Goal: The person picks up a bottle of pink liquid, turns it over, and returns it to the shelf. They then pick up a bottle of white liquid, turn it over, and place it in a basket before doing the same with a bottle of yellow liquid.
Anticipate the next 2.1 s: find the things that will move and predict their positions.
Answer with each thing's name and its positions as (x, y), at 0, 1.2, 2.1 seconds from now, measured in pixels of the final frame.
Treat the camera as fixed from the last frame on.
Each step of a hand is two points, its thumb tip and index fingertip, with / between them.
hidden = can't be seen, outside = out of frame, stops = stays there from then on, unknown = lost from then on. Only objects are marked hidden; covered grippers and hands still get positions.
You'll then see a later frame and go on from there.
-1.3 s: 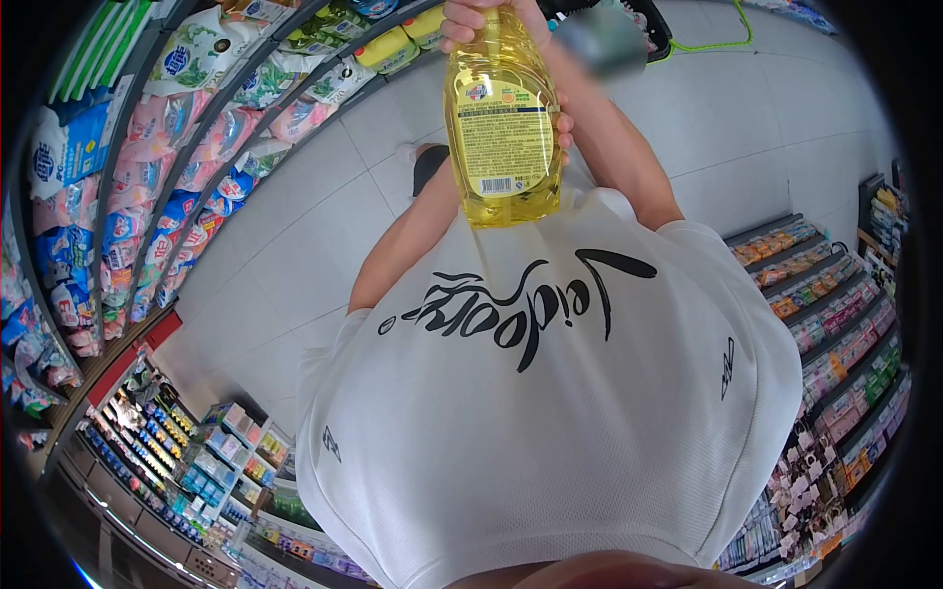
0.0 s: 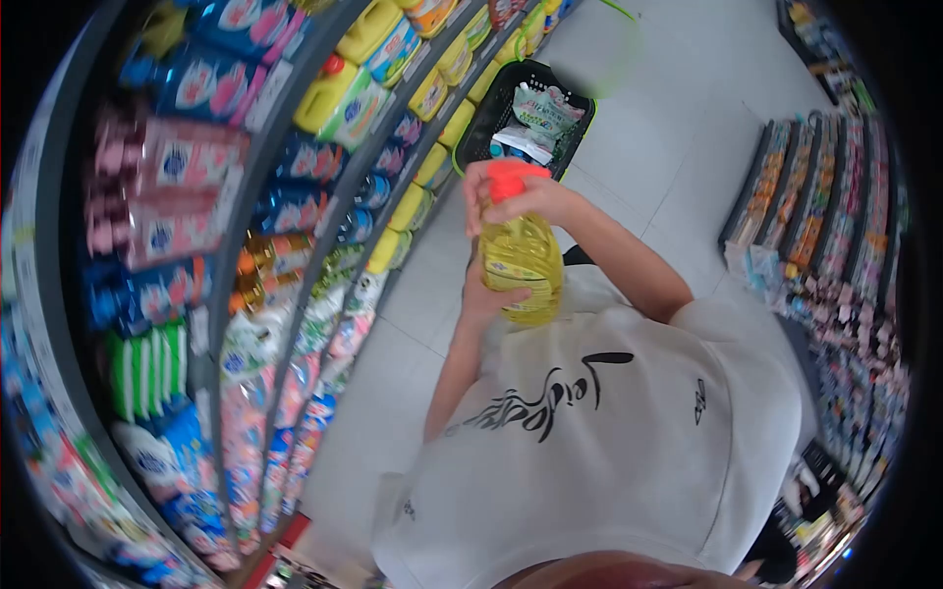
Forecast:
yellow dish soap bottle with red pump: (520, 258) (499, 151) (489, 149)
left hand: (531, 291)/(514, 243) (493, 160)/(489, 140) (496, 161)/(485, 148)
right hand: (489, 217)/(480, 204) (492, 151)/(504, 139) (486, 163)/(495, 149)

